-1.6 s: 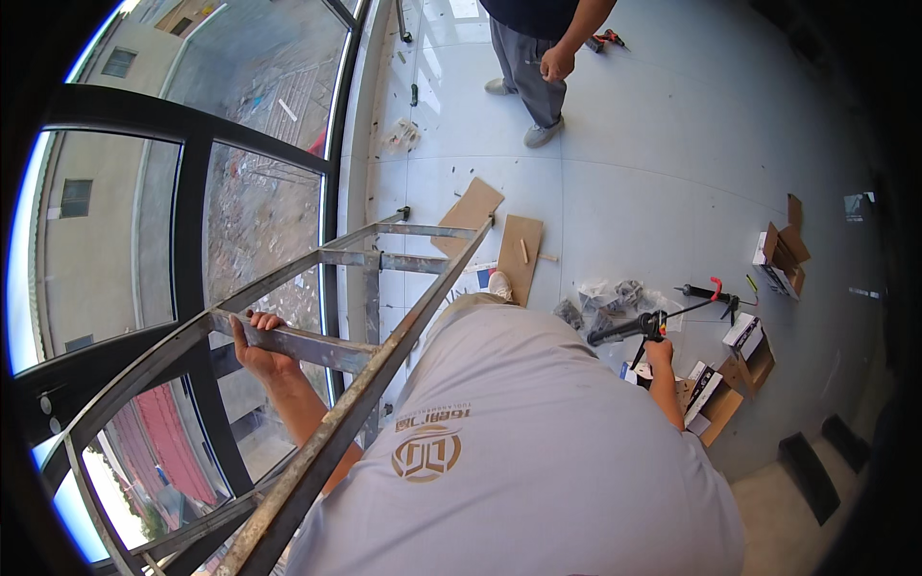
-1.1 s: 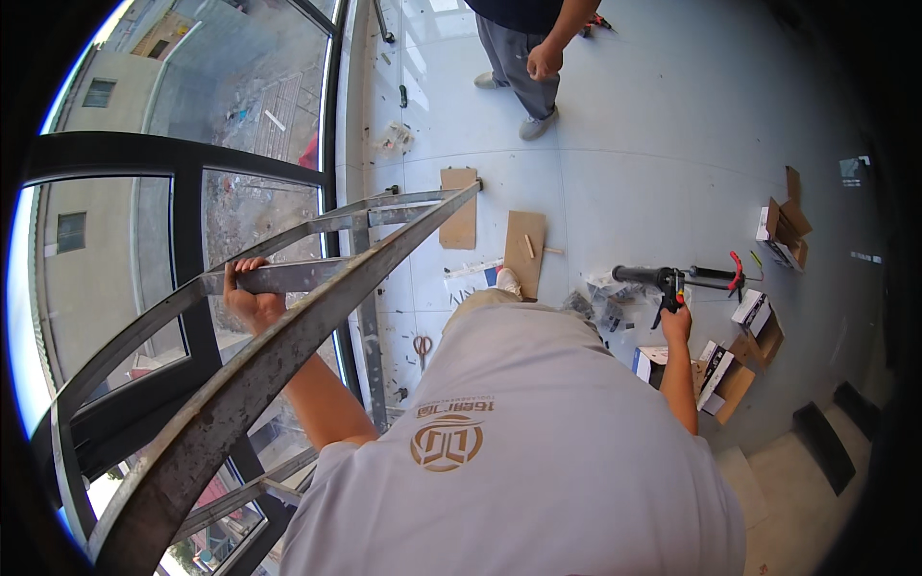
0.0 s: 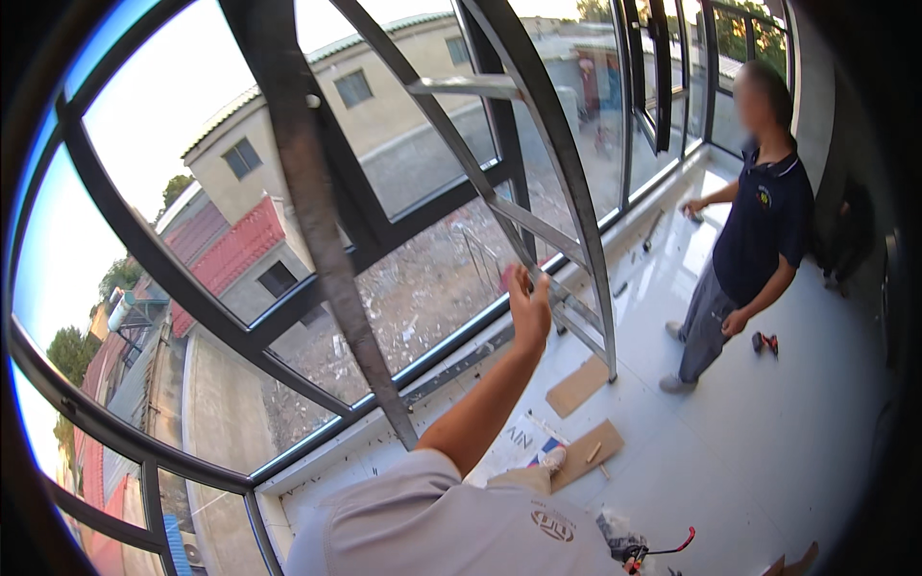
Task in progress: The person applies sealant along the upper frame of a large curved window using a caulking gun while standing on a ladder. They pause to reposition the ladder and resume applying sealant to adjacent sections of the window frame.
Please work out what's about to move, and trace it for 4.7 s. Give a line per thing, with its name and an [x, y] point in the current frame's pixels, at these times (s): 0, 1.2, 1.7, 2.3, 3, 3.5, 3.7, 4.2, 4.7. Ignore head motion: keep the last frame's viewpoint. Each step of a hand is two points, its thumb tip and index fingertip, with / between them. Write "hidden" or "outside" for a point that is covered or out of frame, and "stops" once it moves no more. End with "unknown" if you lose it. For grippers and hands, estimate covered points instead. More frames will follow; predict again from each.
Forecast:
metal stepladder: [461, 187] [441, 224] [437, 288] [435, 312] [489, 338] [498, 332] [466, 308] [314, 346] [314, 346]
black caulking gun with red hook: [628, 549] outside outside [527, 564] outside outside outside outside [264, 486]
left hand: [541, 275]/[520, 266] [412, 417]/[412, 392] [437, 428]/[446, 440] [432, 440]/[448, 443] [429, 441]/[434, 442] [428, 443]/[437, 439] [413, 459]/[427, 444] [333, 552]/[347, 552] [274, 473]/[272, 454]
right hand: [630, 559]/[627, 569] outside outside [535, 572]/outside outside outside outside outside [250, 537]/[274, 533]

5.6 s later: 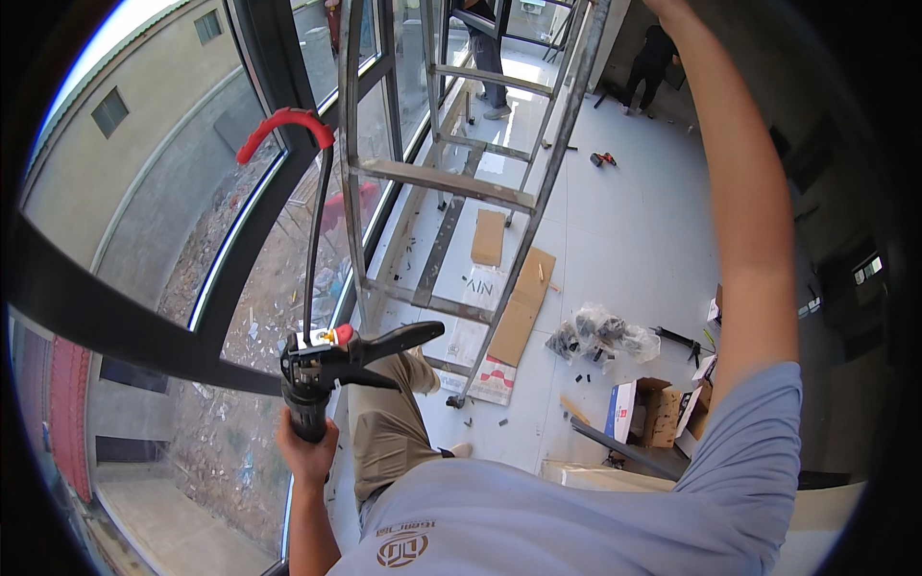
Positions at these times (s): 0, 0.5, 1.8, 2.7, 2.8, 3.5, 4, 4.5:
metal stepladder: [454, 166] [457, 68] outside hidden hidden hidden hidden hidden
black caulking gun with red hook: [307, 377] [322, 276] [281, 100] [244, 90] [250, 76] outside hidden hidden
left hand: [326, 420]/[307, 416] [328, 303]/[308, 289] [291, 145]/[268, 141] [268, 122]/[247, 118] [266, 102]/[244, 100] outside unknown

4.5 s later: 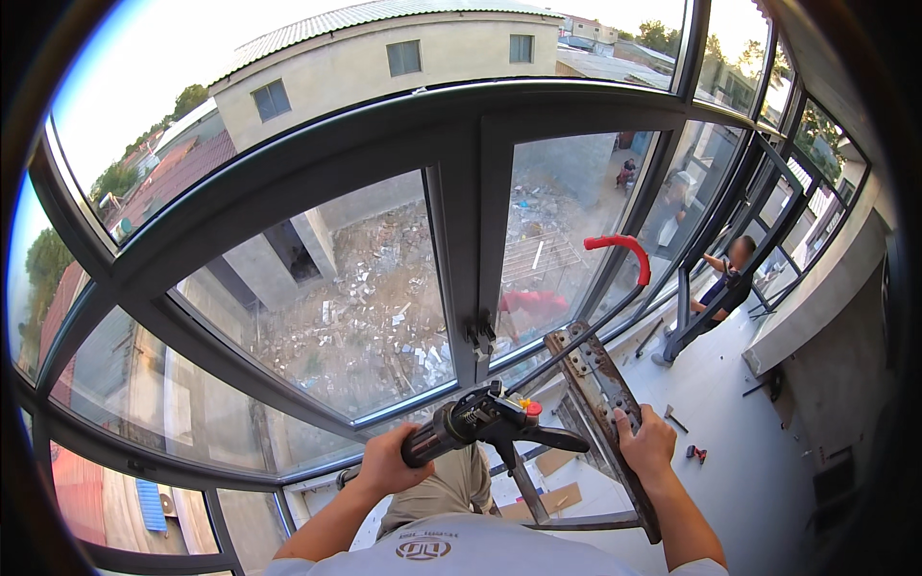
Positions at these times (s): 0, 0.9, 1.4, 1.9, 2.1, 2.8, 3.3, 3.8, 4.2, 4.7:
metal stepladder: [576, 439] [546, 386] [557, 408] [575, 405] [584, 398] [279, 478] [279, 478] [279, 478] [279, 478] hidden
black caulking gun with red hook: [473, 415] [519, 380] [531, 373] [533, 358] [532, 348] [462, 291] [415, 251] [379, 198] [295, 152] [205, 12]
left hand: [430, 462]/[423, 433] [477, 416]/[475, 385] [482, 406]/[480, 378] [483, 397]/[481, 368] [479, 393]/[477, 362] [395, 369]/[382, 321] [358, 279]/[354, 218] [195, 158]/[139, 150] [131, 127]/[183, 157] unknown
right hand: [619, 415]/[638, 420] [609, 453]/[626, 433] [594, 470]/[616, 449] [583, 467]/[598, 476] [597, 455]/[604, 458] [577, 303]/[547, 301] [574, 273]/[552, 262] [613, 210]/[563, 221] [614, 251]/[580, 218] [582, 66]/[490, 69]

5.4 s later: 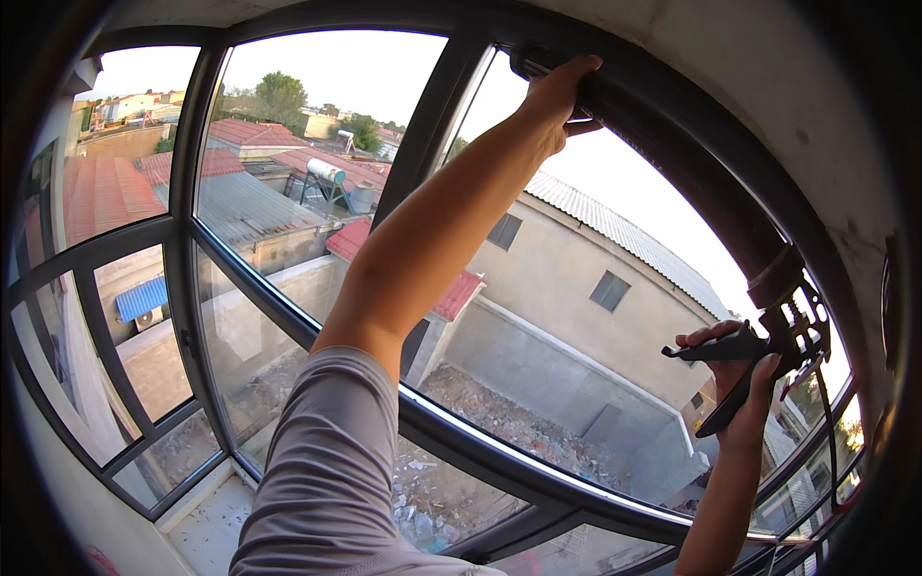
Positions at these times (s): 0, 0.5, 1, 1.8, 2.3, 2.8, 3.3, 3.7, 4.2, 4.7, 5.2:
black caulking gun with red hook: [706, 180] [705, 167] [701, 144] [690, 171] [656, 275] [605, 330] [555, 363] [536, 385] [485, 424] [461, 459] [440, 479]
left hand: [595, 62]/[596, 80] [575, 47]/[580, 55] [581, 47]/[552, 65] [565, 71]/[537, 100] [520, 125]/[523, 138] [503, 182]/[506, 198] [488, 234]/[485, 242] [470, 256]/[479, 269] [439, 314]/[453, 324] [421, 364]/[426, 356] [408, 395]/[411, 383]
right hand: [780, 353]/[714, 330] [785, 324]/[712, 305] [812, 318]/[732, 312] [807, 359]/[725, 370] [708, 458]/[666, 438] [644, 513]/[631, 486] [597, 543]/[586, 505] [584, 554]/[575, 516] [520, 569]/[532, 548] [509, 573]/[523, 552] [493, 574]/[509, 564]

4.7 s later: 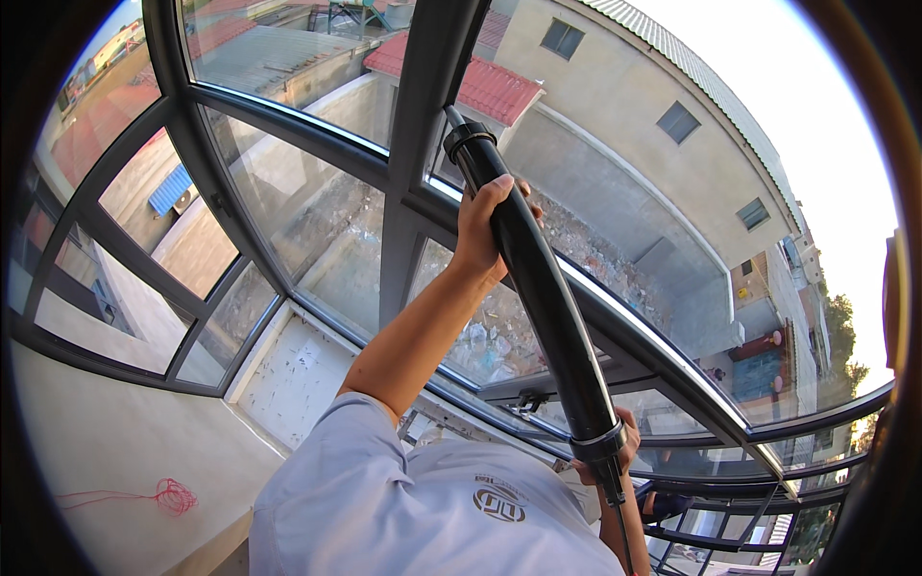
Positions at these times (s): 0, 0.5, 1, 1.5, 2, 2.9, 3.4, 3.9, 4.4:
black caulking gun with red hook: [550, 310] [520, 328] [507, 343] [576, 301] [578, 113] [664, 196] [719, 285] [732, 364] [729, 382]
left hand: [505, 179]/[508, 167] [484, 219]/[485, 202] [468, 242]/[472, 225] [467, 196]/[484, 200] [435, 146]/[459, 144] [521, 193]/[557, 204] [583, 240]/[620, 259] [636, 290]/[661, 310] [656, 311]/[683, 331]
right hand: [580, 450]/[598, 427] [561, 444]/[578, 434] [546, 448]/[564, 439] [658, 444]/[670, 397] [814, 299]/[798, 222] [806, 406]/[814, 310] unknown

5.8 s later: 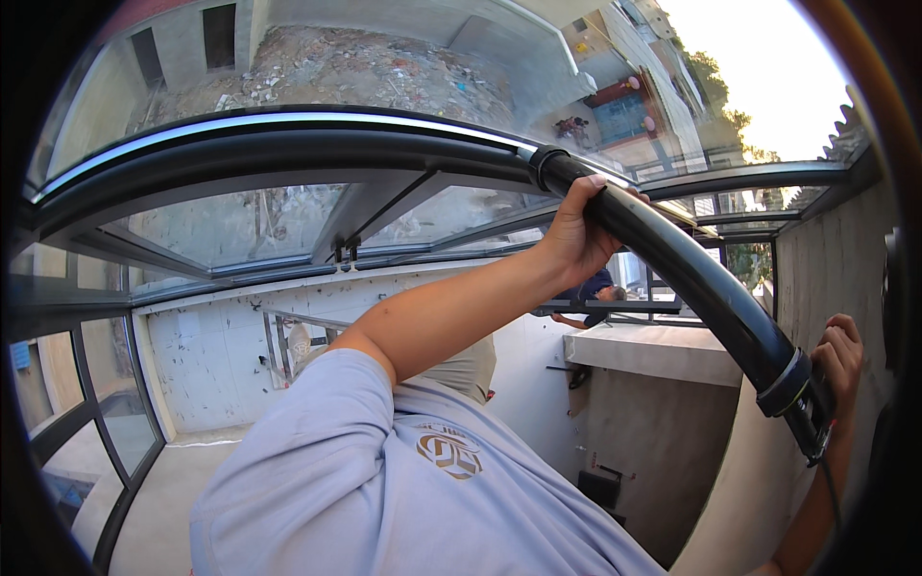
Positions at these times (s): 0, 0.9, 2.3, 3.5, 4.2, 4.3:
black caulking gun with red hook: [699, 281] [709, 294] [650, 317] [628, 422] [616, 432] [615, 431]
left hand: [600, 175]/[635, 193] [645, 202]/[662, 214] [648, 209]/[638, 227] [622, 445]/[627, 400] [621, 455]/[618, 407] [618, 454]/[618, 408]
right hand: [808, 359]/[821, 361] [785, 353]/[797, 353] [644, 435]/[654, 389] [650, 490]/[624, 460] [643, 495]/[627, 455] [641, 494]/[630, 455]

